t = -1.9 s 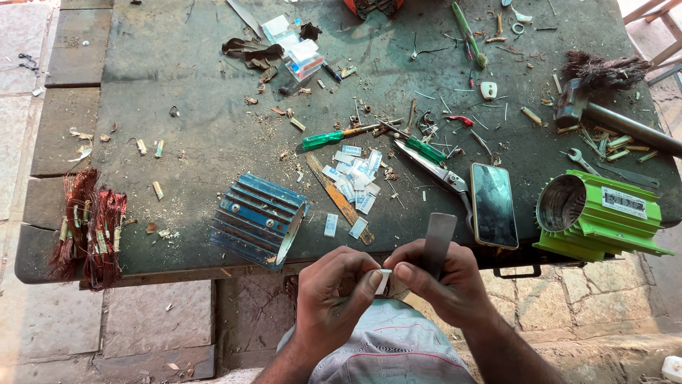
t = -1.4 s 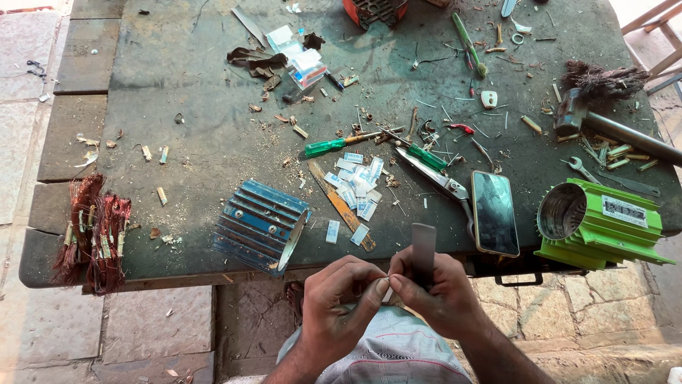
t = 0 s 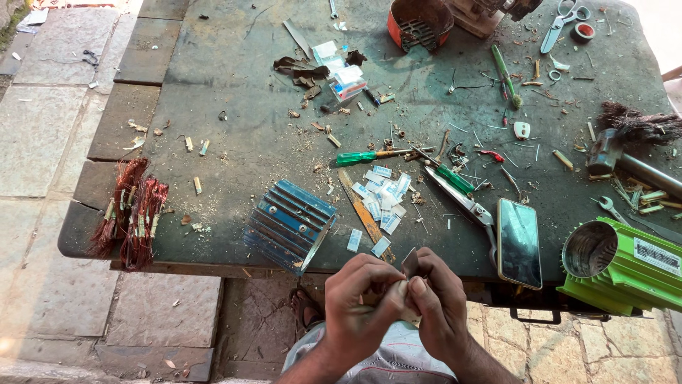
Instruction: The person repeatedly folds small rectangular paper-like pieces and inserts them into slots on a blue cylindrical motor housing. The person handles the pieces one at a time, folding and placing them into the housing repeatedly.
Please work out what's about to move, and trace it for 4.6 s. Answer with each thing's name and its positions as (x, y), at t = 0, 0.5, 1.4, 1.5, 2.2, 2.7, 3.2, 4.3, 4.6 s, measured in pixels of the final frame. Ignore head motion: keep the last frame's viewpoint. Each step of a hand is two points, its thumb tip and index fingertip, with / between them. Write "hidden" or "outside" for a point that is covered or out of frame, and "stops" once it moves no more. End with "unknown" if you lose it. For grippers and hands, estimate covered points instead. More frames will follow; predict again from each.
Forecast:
steel ruler: (410, 269) (407, 275) (402, 270) (398, 280) (405, 253) (394, 264) hidden (437, 208) (432, 223)
small white insulation paper piece: (406, 286) (405, 296) (371, 283) (372, 285) (385, 256) (395, 270) (395, 295) hidden hidden
left hand: (398, 283)/(398, 279) (399, 282)/(402, 284) (389, 283)/(381, 255) (389, 287)/(383, 261) (391, 266)/(389, 276) (401, 282)/(399, 292) (403, 311)/(392, 324) (358, 272)/(350, 278) (355, 276)/(347, 283)
right hand: (421, 281)/(412, 284) (423, 280)/(404, 285) (395, 289)/(393, 284) (395, 298)/(395, 291) (416, 263)/(404, 237) (405, 292)/(398, 252) (420, 297)/(384, 286) (414, 201)/(420, 185) (424, 232)/(438, 205)

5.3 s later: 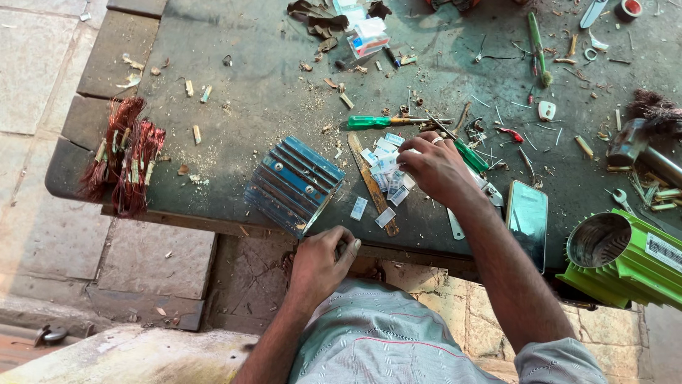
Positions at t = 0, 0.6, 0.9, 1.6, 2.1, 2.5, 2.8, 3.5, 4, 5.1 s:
small white insulation paper piece: hidden (364, 228) (397, 249) (413, 260) (389, 265) (355, 263) (341, 265) hidden hidden hidden
left hand: (359, 243)/(351, 247) (350, 211)/(364, 207) (359, 217)/(373, 210) (413, 263)/(412, 259) (379, 266)/(376, 263) (350, 264)/(349, 254) (336, 270)/(336, 255) (288, 134)/(294, 135) (292, 133)/(296, 139) (292, 136)/(298, 143)
right hand: (400, 171)/(397, 165) (389, 248)/(372, 221) (404, 255)/(397, 235) (422, 266)/(416, 254) (394, 277)/(392, 257) (359, 280)/(362, 259) (344, 281)/(350, 257) (310, 207)/(314, 204) (307, 207)/(311, 205) (309, 212)/(315, 209)

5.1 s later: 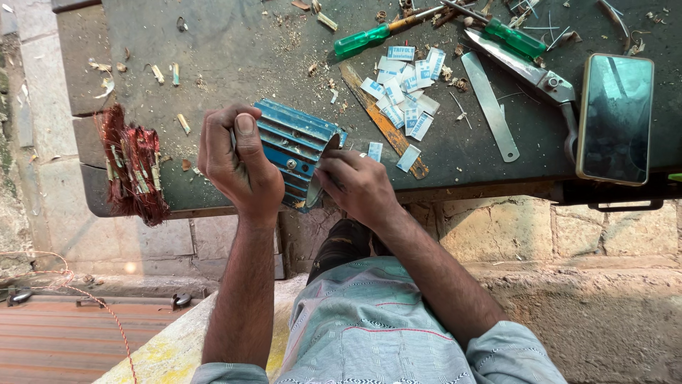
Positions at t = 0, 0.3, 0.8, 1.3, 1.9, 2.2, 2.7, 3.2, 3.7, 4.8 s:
blue finned motor housing: (293, 154) (291, 150) (293, 153) (295, 153) (295, 153) (291, 154) (325, 161) (363, 183) (355, 171) (339, 166)
left hand: (237, 118)/(255, 117) (237, 119)/(255, 116) (239, 120)/(257, 117) (239, 120)/(259, 119) (241, 121)/(261, 120) (227, 122)/(248, 121) (279, 142)/(284, 142) (322, 170)/(325, 168) (323, 172)/(330, 160) (312, 170)/(317, 153)
right hand: (317, 174)/(324, 168) (312, 172)/(319, 168) (318, 175)/(319, 166) (318, 170)/(321, 162) (321, 169)/(325, 162) (321, 176)/(323, 164) (346, 194)/(355, 184) (400, 219)/(399, 197) (392, 206)/(399, 181) (376, 203)/(404, 176)

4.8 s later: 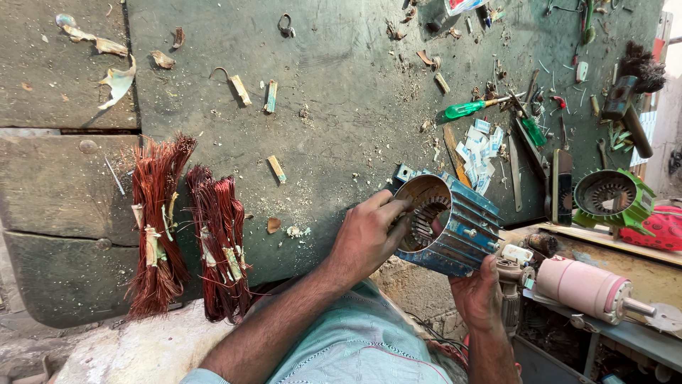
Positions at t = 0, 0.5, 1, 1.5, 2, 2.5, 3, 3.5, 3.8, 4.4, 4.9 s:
blue finned motor housing: (445, 224) (447, 225) (438, 228) (438, 228) (438, 228) (438, 228) (438, 228) (438, 228) (436, 224) (459, 216) (460, 216)
small white insulation paper piece: hidden hidden hidden (510, 302) (494, 301) (474, 296) (478, 303) (449, 249) hidden hidden hidden
left hand: (407, 224)/(406, 206) (408, 231)/(413, 213) (430, 269)/(439, 213) (514, 309)/(507, 257) (501, 307)/(498, 293) (469, 297)/(467, 296) (486, 307)/(484, 298) (492, 295)/(480, 262) (465, 230)/(442, 188) (502, 209)/(456, 171) (503, 204)/(460, 169)
right hand: (494, 259)/(464, 227) (496, 262)/(465, 231) (539, 275)/(526, 232) (512, 308)/(518, 294) (489, 296)/(493, 288) (471, 305)/(478, 285) (476, 306)/(473, 291) (447, 258)/(451, 240) (416, 225)/(418, 208) (403, 211)/(405, 201) (399, 213)/(400, 207)

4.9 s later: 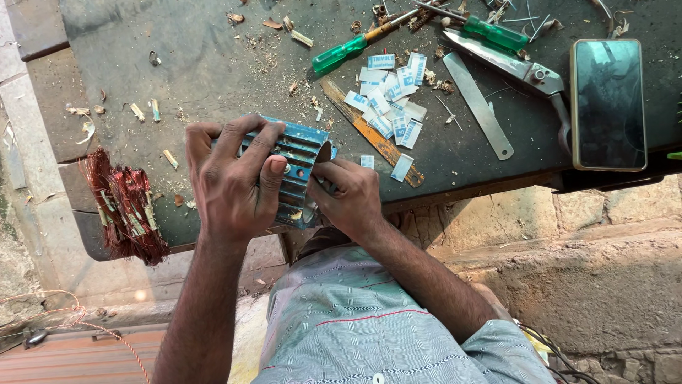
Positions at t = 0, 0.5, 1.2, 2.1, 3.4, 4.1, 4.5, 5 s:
blue finned motor housing: (281, 173) (280, 173) (279, 171) (279, 172) (324, 184) (334, 188) (337, 190) (321, 187)
left hand: (283, 152)/(276, 122) (284, 151)/(274, 124) (280, 152)/(273, 122) (277, 159)/(270, 127) (277, 172)/(283, 162) (309, 181)/(310, 162) (305, 171)/(307, 172) (276, 159)/(293, 153)
right hand: (308, 180)/(313, 173) (306, 185)/(311, 178) (303, 185)/(307, 179) (308, 183)/(309, 174) (351, 224)/(367, 241) (362, 231)/(378, 192) (376, 236)/(389, 204) (362, 230)/(380, 194)

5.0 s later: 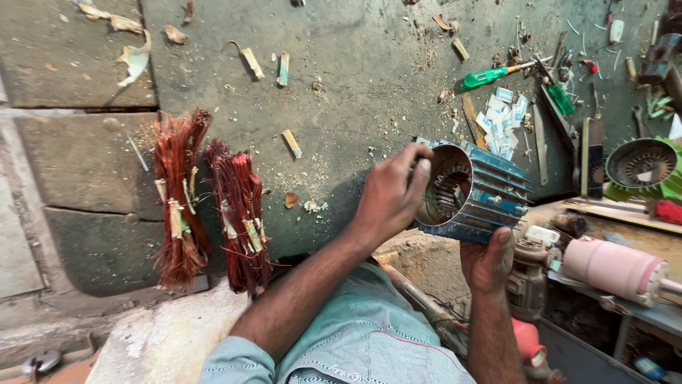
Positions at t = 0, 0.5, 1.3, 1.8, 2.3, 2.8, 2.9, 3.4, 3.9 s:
blue finned motor housing: (470, 193) (463, 186) (463, 186) (463, 186) (463, 186) (465, 161) (471, 160) (478, 159) (477, 162)
small white insulation paper piece: hidden hidden hidden (521, 264) (506, 211) (466, 167) (461, 164) hidden hidden
left hand: (426, 161)/(429, 156) (537, 261)/(564, 206) (519, 255)/(517, 248) (522, 264)/(526, 258) (526, 199)/(500, 162) (547, 125)/(492, 109) (556, 122)/(498, 106) (564, 120)/(506, 105) (562, 122)/(506, 109)
right hand: (510, 231)/(486, 201) (485, 267)/(490, 240) (516, 264)/(535, 246) (523, 271)/(521, 256) (507, 221)/(508, 208) (459, 162)/(459, 151) (454, 158)/(455, 149) (442, 160)/(445, 151) (441, 165)/(448, 158)

